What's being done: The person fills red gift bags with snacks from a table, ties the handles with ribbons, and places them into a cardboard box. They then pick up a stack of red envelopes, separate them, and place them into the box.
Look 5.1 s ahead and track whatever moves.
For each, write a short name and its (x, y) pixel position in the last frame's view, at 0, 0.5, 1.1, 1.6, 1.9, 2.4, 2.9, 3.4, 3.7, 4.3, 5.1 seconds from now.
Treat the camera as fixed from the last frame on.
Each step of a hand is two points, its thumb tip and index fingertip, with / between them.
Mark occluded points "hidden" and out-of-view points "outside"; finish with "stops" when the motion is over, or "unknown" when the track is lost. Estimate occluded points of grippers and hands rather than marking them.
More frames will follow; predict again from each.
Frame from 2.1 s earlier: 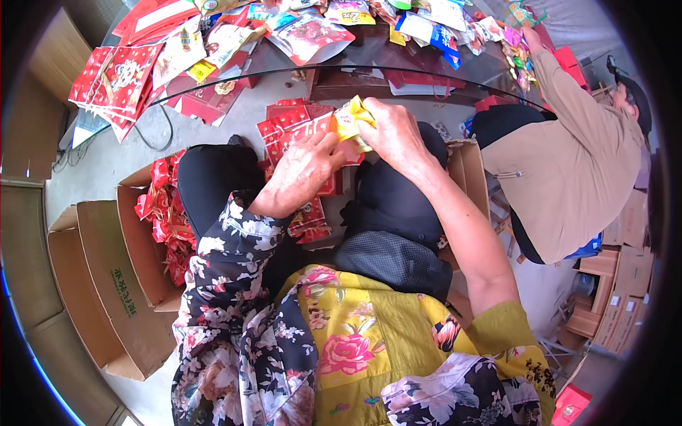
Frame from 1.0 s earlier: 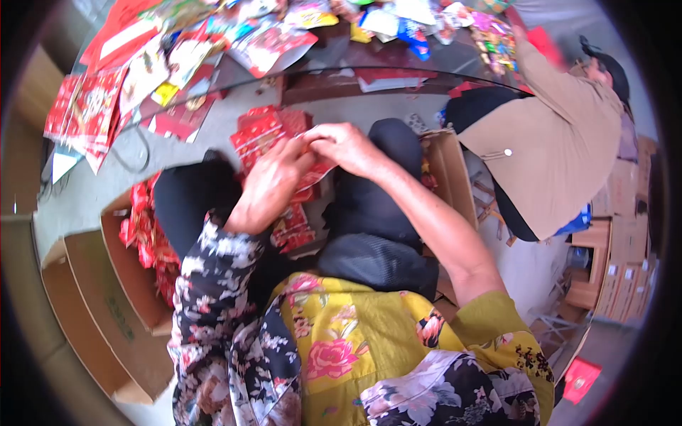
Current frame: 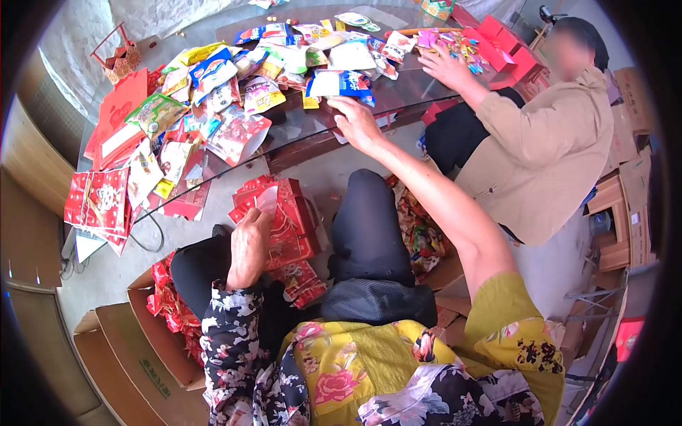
red drawstring gift bag: (272, 216) (271, 219) (274, 222) (277, 226) (277, 233) (283, 236) (277, 233) (273, 227) stops
white, pink and yellow snack packet: (262, 96) (262, 96) (262, 96) (262, 96) (262, 96) (262, 96) (262, 96) (262, 96) (262, 96) (261, 94) (281, 163)
left hand: (270, 223)/(269, 220) (272, 225)/(271, 223) (271, 232)/(275, 225) (279, 231)/(278, 229) (285, 253)/(273, 236) (275, 247)/(278, 243) (280, 247)/(282, 244) (266, 237)/(270, 233) (261, 237)/(267, 229) (256, 236)/(265, 227) (268, 241)/(276, 231)
right hand: (340, 117)/(330, 104) (302, 103)/(309, 80) (318, 113)/(316, 103) (316, 130)/(314, 114) (294, 188)/(289, 182) (277, 201)/(277, 190) (272, 202)/(275, 201) (268, 191)/(271, 191) (277, 175)/(273, 177) (287, 119)/(279, 107) (331, 160)/(311, 156)

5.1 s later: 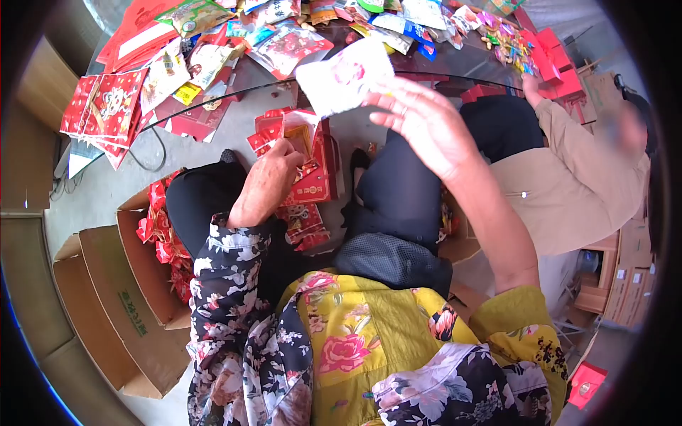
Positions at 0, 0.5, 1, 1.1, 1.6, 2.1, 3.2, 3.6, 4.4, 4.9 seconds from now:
red drawstring gift bag: (298, 149) (304, 155) (300, 161) (302, 162) (307, 162) (308, 165) (309, 170) (312, 167) (309, 164) (302, 161)
white, pink and yellow snack packet: (345, 78) (322, 104) (306, 123) (305, 126) (301, 126) (300, 135) (307, 153) hidden hidden hidden
right hand: (405, 90)/(379, 81) (371, 109)/(343, 101) (332, 124)/(315, 126) (329, 128)/(313, 130) (316, 141)/(303, 135) (319, 154)/(303, 148) (330, 180)/(319, 177) (324, 148)/(322, 144) (315, 136)/(316, 135) (317, 131)/(319, 130)

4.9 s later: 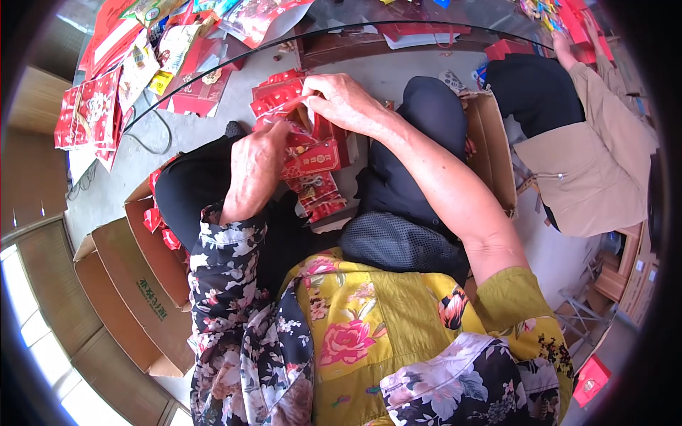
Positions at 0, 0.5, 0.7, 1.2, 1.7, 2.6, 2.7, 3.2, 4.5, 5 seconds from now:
red drawstring gift bag: (295, 135) (294, 142) (295, 140) (285, 142) (289, 149) (300, 149) (303, 147) (304, 150) (301, 150) (297, 129)
left hand: (283, 144)/(285, 135) (276, 145)/(283, 138) (281, 138)/(290, 127) (262, 113)/(244, 102) (266, 123)/(261, 122) (273, 127)/(271, 125) (278, 129)/(274, 127) (282, 129)/(280, 126) (267, 125)/(264, 124) (263, 115)/(267, 124)
right hand: (310, 99)/(312, 97) (294, 113)/(299, 111) (295, 108)/(299, 107) (302, 111)/(306, 110) (298, 128)/(305, 117) (316, 145)/(315, 141) (314, 128)/(311, 124) (315, 141)/(317, 134) (322, 69)/(332, 99) (326, 147)/(333, 139)

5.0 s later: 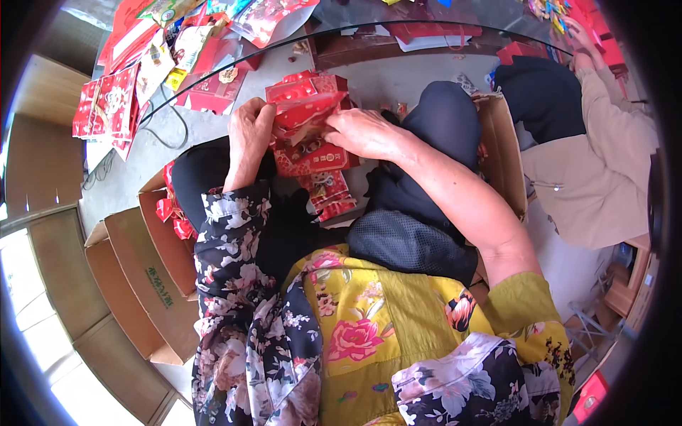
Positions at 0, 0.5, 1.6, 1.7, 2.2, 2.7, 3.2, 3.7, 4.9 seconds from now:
red drawstring gift bag: (303, 122) (298, 111) (279, 108) (278, 107) (276, 107) (279, 107) (286, 109) (297, 111) (282, 111)
left hand: (270, 108)/(274, 117) (274, 99)/(280, 110) (293, 107)/(309, 104) (292, 108)/(305, 105) (289, 106)/(305, 104) (292, 109)/(309, 106) (291, 107)/(306, 105) (289, 105)/(302, 108) (268, 106)/(282, 109)
right hand: (331, 140)/(338, 133) (304, 117)/(309, 120) (309, 139)/(313, 149) (308, 143)/(313, 153) (306, 112)/(307, 134) (305, 119)/(305, 129) (302, 135)/(313, 144) (307, 117)/(306, 113) (282, 141)/(293, 153)

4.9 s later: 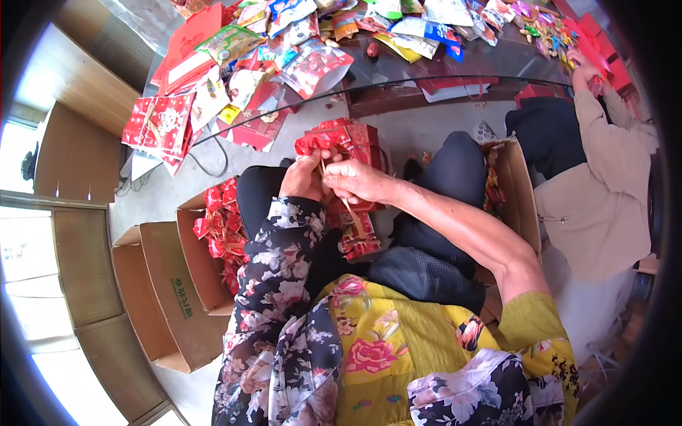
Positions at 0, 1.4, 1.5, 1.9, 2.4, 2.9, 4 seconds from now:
red drawstring gift bag: (325, 154) (328, 154) (328, 154) (332, 150) (335, 156) (335, 160) (335, 165)
left hand: (313, 148)/(325, 153) (328, 155)/(329, 156) (328, 151)/(327, 148) (320, 146)/(326, 141) (327, 147)/(328, 143) stops
right hand: (325, 180)/(333, 191) (339, 152)/(338, 151) (338, 150)/(335, 150) (345, 132)/(336, 135) (337, 142)/(336, 142) (339, 144)/(331, 142) (336, 149)/(335, 150)

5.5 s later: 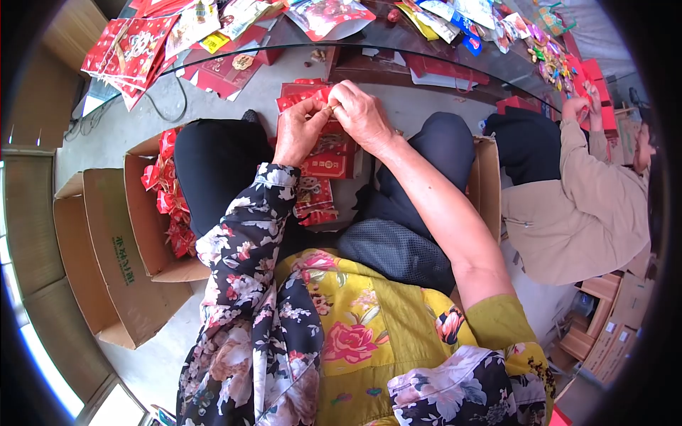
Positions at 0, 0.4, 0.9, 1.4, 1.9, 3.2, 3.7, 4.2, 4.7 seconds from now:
left hand: (328, 110)/(326, 112) (329, 113)/(324, 115) (318, 110)/(318, 114) (317, 110)/(318, 118) (308, 111)/(309, 109) (296, 112)/(299, 113) (306, 102)/(303, 97) (303, 109)/(311, 112) (318, 122)/(326, 132)
right hand: (335, 102)/(339, 100) (334, 107)/(338, 103) (328, 114)/(329, 110) (331, 115)/(332, 112) (328, 119)/(328, 114) (339, 125)/(342, 131) (330, 127)/(333, 126) (331, 123)/(335, 123) (330, 135)/(325, 135)

